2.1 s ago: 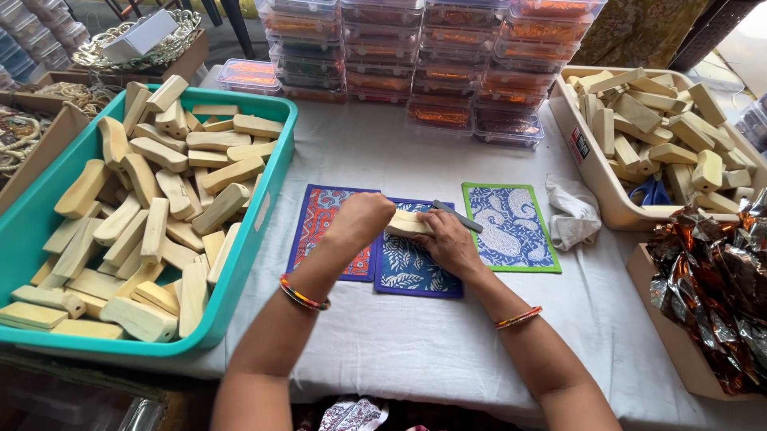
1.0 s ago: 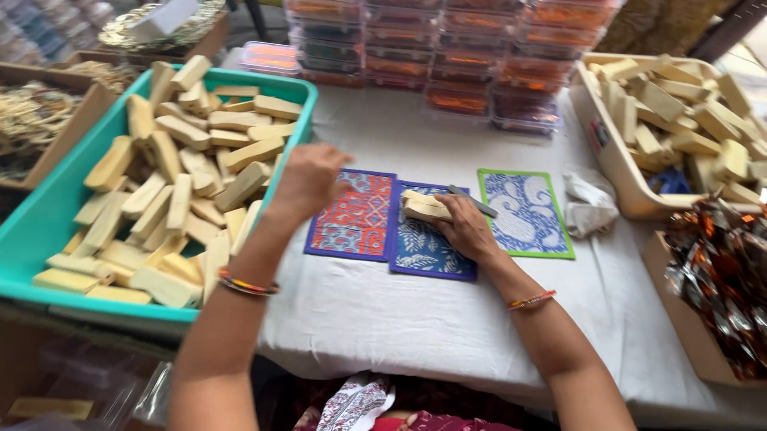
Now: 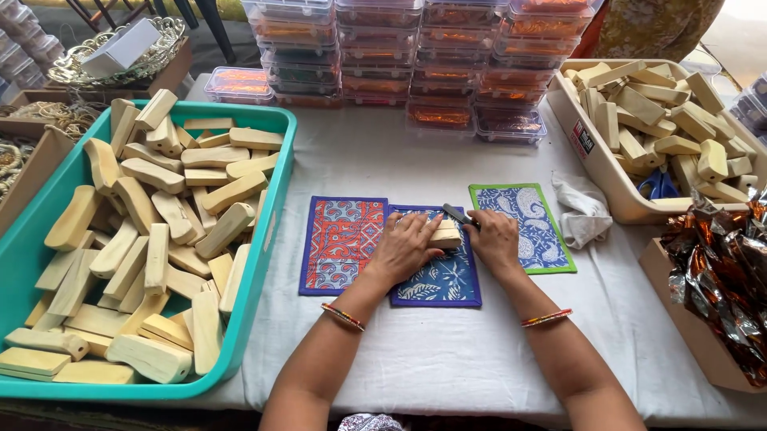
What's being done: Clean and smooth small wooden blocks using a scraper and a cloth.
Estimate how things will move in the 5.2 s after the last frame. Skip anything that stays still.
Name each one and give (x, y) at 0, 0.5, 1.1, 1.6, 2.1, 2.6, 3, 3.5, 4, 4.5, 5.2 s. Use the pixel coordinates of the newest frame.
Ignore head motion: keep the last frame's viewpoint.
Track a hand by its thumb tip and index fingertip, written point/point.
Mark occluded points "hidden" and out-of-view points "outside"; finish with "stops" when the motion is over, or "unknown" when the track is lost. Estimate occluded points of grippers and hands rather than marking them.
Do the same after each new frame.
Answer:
bunch of pale wooden blocks: (439, 235) (417, 221) (417, 221) (418, 223) stops
flat grey metal scraper: (460, 217) (424, 227) (432, 214) (432, 212) (432, 212) (434, 215) (421, 238) (430, 229) (437, 221) (439, 213) (423, 234)
left hand: (438, 252)/(439, 213) (404, 214)/(419, 207) (402, 215)/(422, 214) (404, 218)/(420, 207) (404, 221)/(409, 195) stops
right hand: (466, 226)/(471, 214) (434, 238)/(430, 224) (438, 237)/(431, 225) (438, 237)/(427, 217) (436, 237)/(427, 218) (437, 236)/(429, 216) (432, 246)/(423, 225) (439, 239)/(429, 219) (442, 237)/(434, 218) (439, 235)/(431, 213) (432, 241)/(421, 221)

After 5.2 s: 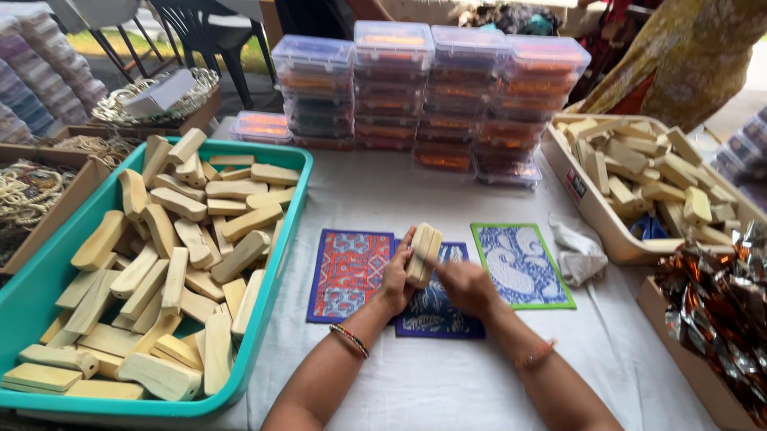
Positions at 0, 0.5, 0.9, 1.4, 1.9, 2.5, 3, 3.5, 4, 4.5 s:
flat grey metal scraper: (428, 260) (425, 271) (435, 254) (442, 240) (441, 248) (424, 272) (423, 269) (417, 265) (414, 269) (437, 249)
left hand: (408, 249)/(415, 226) (409, 249)/(416, 227) (411, 249)/(418, 226) (423, 256)/(416, 220) (430, 276)/(413, 226) (440, 277)/(410, 221) (439, 282)/(412, 221) (405, 240)/(415, 219) (405, 244)/(421, 223) (420, 252)/(414, 222)
right hand: (436, 268)/(426, 248) (434, 270)/(424, 252) (439, 269)/(431, 249) (447, 261)/(440, 240) (445, 263)/(440, 246) (435, 277)/(438, 270) (433, 276)/(437, 264) (430, 272)/(421, 253) (434, 271)/(424, 255) (445, 260)/(442, 244)

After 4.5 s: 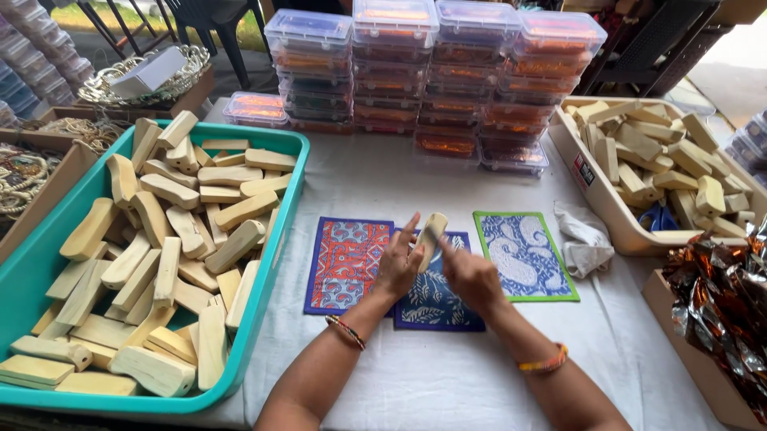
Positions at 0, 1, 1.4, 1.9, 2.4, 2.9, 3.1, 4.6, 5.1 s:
flat grey metal scraper: (437, 239) (444, 226) (431, 245) (459, 221) (454, 222) (439, 235) (417, 258) (445, 220) (419, 254)
left hand: (420, 243)/(415, 210) (405, 229)/(417, 210) (408, 231)/(420, 211) (439, 258)/(413, 207) (431, 248)/(408, 205) (413, 238)/(428, 220) (412, 238)/(429, 225) (432, 245)/(430, 222) (422, 261)/(404, 205)
right hand: (446, 251)/(443, 235) (442, 256)/(436, 236) (437, 257)/(432, 237) (464, 244)/(459, 227) (458, 247)/(452, 229) (445, 255)/(438, 236) (440, 261)/(430, 244) (452, 244)/(447, 226) (431, 263)/(431, 249)

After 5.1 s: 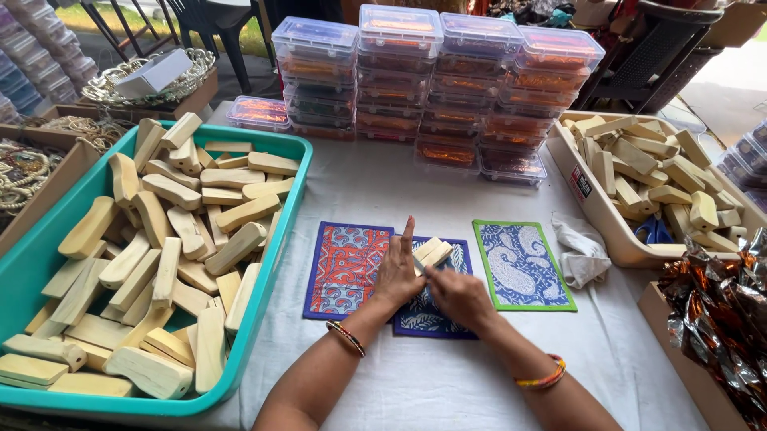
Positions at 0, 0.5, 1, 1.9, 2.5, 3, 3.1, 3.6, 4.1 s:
bunch of pale wooden blocks: (430, 255) (430, 258) (420, 269) (424, 250) (409, 257) (423, 258) (423, 255) (430, 248) (442, 272)
flat grey metal scraper: (421, 267) (450, 245) (422, 273) (449, 259) (426, 264) (480, 258) stops
left hand: (424, 274)/(407, 218) (430, 273)/(405, 218) (410, 246)/(431, 234) (423, 258)/(408, 214) (398, 234)/(406, 223) (418, 242)/(406, 218) (417, 243)/(405, 220) (413, 253)/(409, 221) (450, 284)/(443, 250)
right hand: (433, 276)/(433, 262) (457, 257)/(456, 247) (435, 284)/(428, 265) (451, 263)/(448, 247) (432, 276)/(427, 256) (459, 258)/(459, 240) (451, 264)/(452, 241) (438, 277)/(445, 251) (505, 239)/(527, 223)

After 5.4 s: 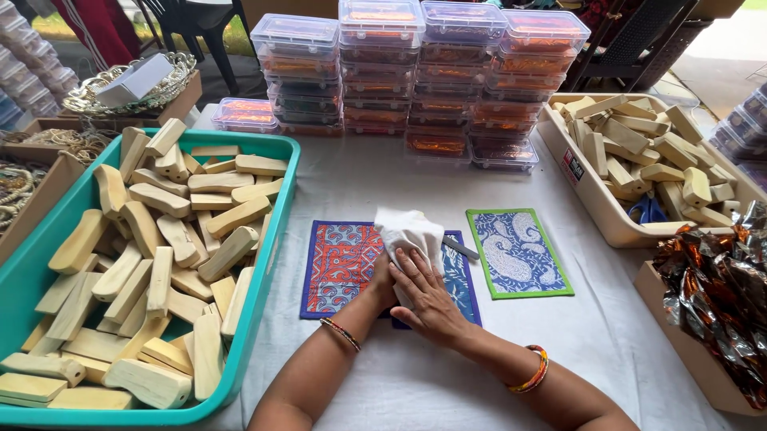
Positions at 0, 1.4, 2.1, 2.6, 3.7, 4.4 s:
bunch of pale wooden blocks: hidden (436, 238) (437, 230) (406, 233) (406, 236) hidden
white cloth: (410, 239) (433, 241) (454, 249) (427, 240) (421, 244) (435, 254)
left hand: (398, 237)/(422, 232) (431, 251)/(432, 224) (428, 243)/(421, 228) (409, 236)/(430, 229) (405, 237)/(394, 217) (414, 242)/(428, 231)
right hand: (394, 301)/(395, 259) (447, 251)/(452, 227) (438, 256)/(458, 234) (413, 294)/(413, 250) (430, 270)/(422, 244) (416, 284)/(415, 245)

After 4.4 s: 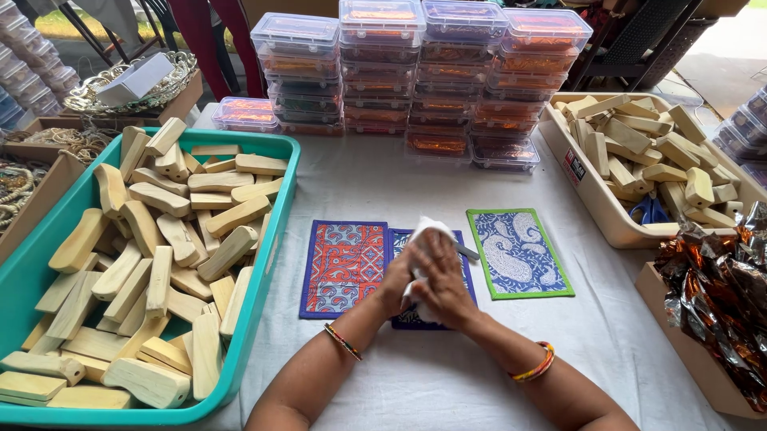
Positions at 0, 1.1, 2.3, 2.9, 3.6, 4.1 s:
bunch of pale wooden blocks: hidden (442, 255) hidden (418, 244) (433, 234) hidden
white cloth: (430, 257) (442, 279) (426, 285) (430, 281) (434, 249) (454, 260)
left hand: (411, 244)/(425, 233) (436, 262)/(441, 239) (443, 273)/(449, 248) (418, 251)/(395, 218) (431, 263)/(440, 246) (451, 283)/(457, 261)
right hand: (412, 287)/(411, 247) (461, 250)/(475, 219) (432, 267)/(428, 247) (422, 269)/(428, 233) (431, 276)/(439, 236) (484, 235)/(462, 226)

